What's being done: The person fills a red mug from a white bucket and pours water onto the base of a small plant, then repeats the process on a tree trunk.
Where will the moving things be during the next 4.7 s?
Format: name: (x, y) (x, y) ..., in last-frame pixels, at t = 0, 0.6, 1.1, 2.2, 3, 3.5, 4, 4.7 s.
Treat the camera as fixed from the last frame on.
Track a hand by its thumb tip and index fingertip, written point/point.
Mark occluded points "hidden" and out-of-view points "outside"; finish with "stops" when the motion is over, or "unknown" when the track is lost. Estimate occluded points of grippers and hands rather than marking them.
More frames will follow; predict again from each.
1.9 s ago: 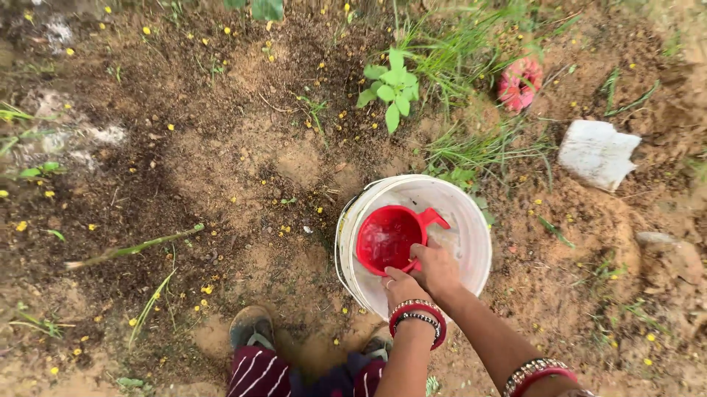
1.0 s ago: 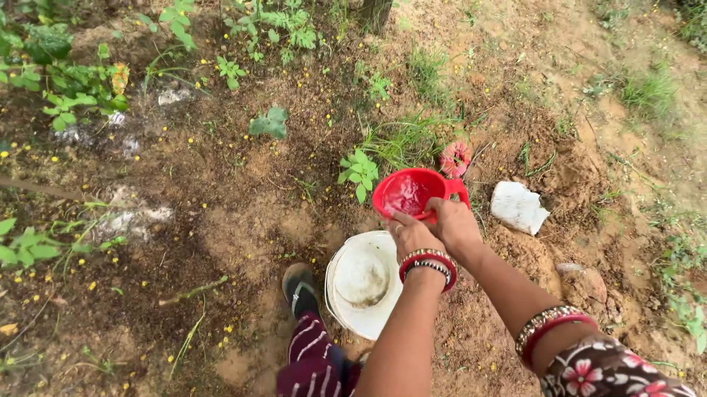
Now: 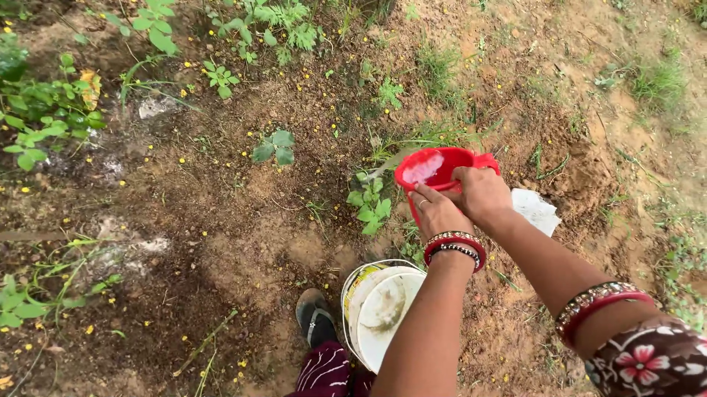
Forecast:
red plastic mug: (437, 179) (442, 173) (442, 164) (446, 183) (499, 253) (511, 280) (507, 282) (485, 261)
left hand: (450, 199)/(413, 185) (467, 201)/(416, 179) (476, 201)/(412, 172) (463, 216)/(420, 197) (516, 289)/(475, 268) (540, 329)/(488, 297) (549, 339)/(484, 301) (530, 316)/(463, 282)
right hand: (442, 194)/(455, 178) (443, 187)/(458, 170) (445, 178)/(456, 162) (449, 207)/(464, 190) (504, 279)/(517, 264) (518, 307)/(528, 288) (513, 309)/(519, 289) (490, 290)/(498, 264)

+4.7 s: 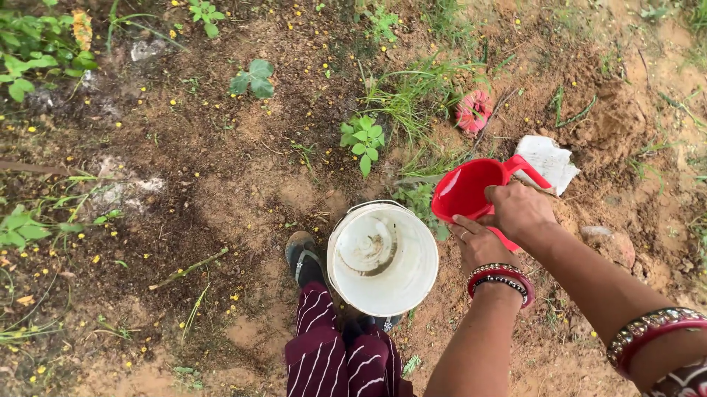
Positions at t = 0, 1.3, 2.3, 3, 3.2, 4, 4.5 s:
red plastic mug: (476, 196) (333, 71) outside outside outside outside outside
left hand: (518, 251)/(451, 217) (361, 116)/(308, 96) outside outside outside outside outside
right hand: (479, 225)/(490, 200) (345, 104)/(361, 81) outside outside outside outside outside

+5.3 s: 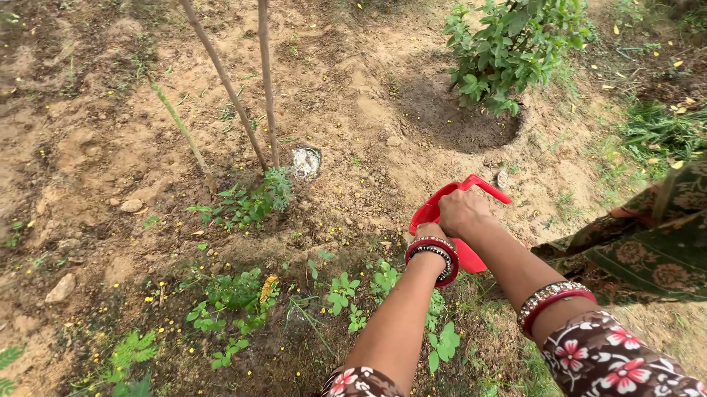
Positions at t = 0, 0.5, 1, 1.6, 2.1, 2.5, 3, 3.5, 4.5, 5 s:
red plastic mug: (451, 223) (447, 221) (449, 217) (451, 212) (440, 212) (425, 200) (409, 184) (396, 175) (427, 181) (433, 179)
left hand: (452, 245)/(429, 232) (450, 243)/(429, 231) (451, 241)/(433, 231) (446, 241)/(426, 232) (436, 243)/(424, 231) (423, 235)/(410, 223) (411, 222)/(397, 213) (402, 212)/(384, 208) (420, 224)/(409, 221) (424, 225)/(414, 222)
right hand: (447, 217)/(452, 215) (443, 214)/(449, 212) (445, 214)/(450, 210) (443, 213)/(447, 208) (431, 214)/(434, 208) (412, 205)/(419, 185) (394, 196)/(403, 179) (383, 183)/(386, 172) (409, 187)/(414, 173) (413, 189)/(417, 177)

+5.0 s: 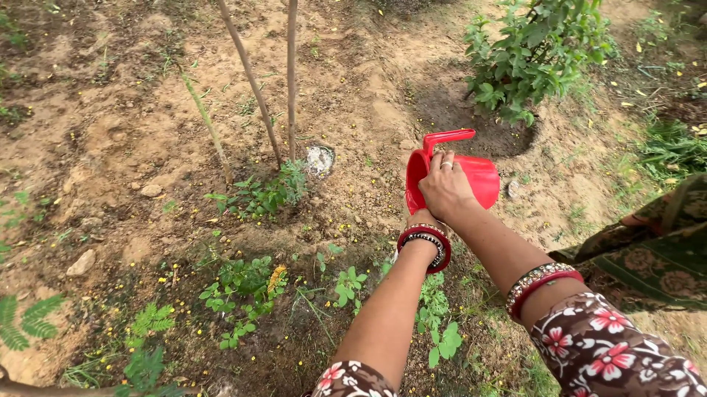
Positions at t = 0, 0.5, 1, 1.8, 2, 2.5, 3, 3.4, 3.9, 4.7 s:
red plastic mug: (451, 181) (454, 182) (451, 226) (490, 349) (513, 389) outside outside outside outside outside
right hand: (432, 189)/(436, 178) (435, 194)/(440, 187) (447, 244)/(450, 232) (481, 374)/(499, 366) outside outside outside outside outside outside

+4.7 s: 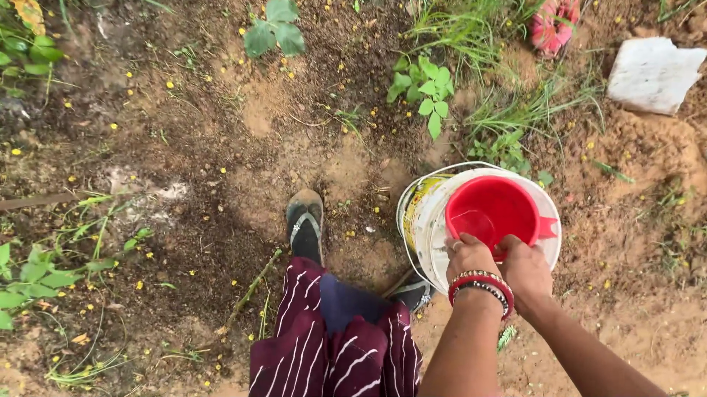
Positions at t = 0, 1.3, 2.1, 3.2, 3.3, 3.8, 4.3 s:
red plastic mug: (493, 217) (457, 216) (461, 214) (567, 150) (603, 131) outside outside
left hand: (475, 251)/(455, 234) (446, 230)/(425, 215) (441, 226)/(426, 215) (578, 217)/(556, 204) (611, 209)/(586, 193) outside outside
right hand: (492, 263)/(500, 249) (447, 229)/(450, 222) (450, 230)/(452, 219) (595, 201)/(592, 189) (629, 190)/(625, 176) outside outside

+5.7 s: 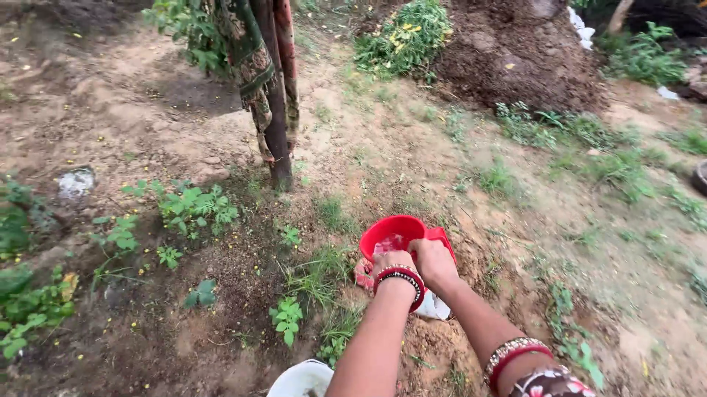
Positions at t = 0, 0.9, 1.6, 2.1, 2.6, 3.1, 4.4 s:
red plastic mug: (398, 245) (381, 185) (347, 129) (330, 107) (320, 99) (318, 95) (309, 91)
left hand: (409, 267)/(398, 260) (392, 201)/(383, 200) (347, 132)/(331, 133) (324, 107)/(308, 111) (309, 100)/(293, 104) (305, 96)/(288, 99) (295, 93)/(279, 95)
right hand: (412, 256)/(409, 255) (394, 191)/(392, 190) (353, 126)/(349, 124) (326, 101)/(324, 99) (309, 95)/(308, 90) (302, 90)/(301, 82) (295, 84)/(295, 73)

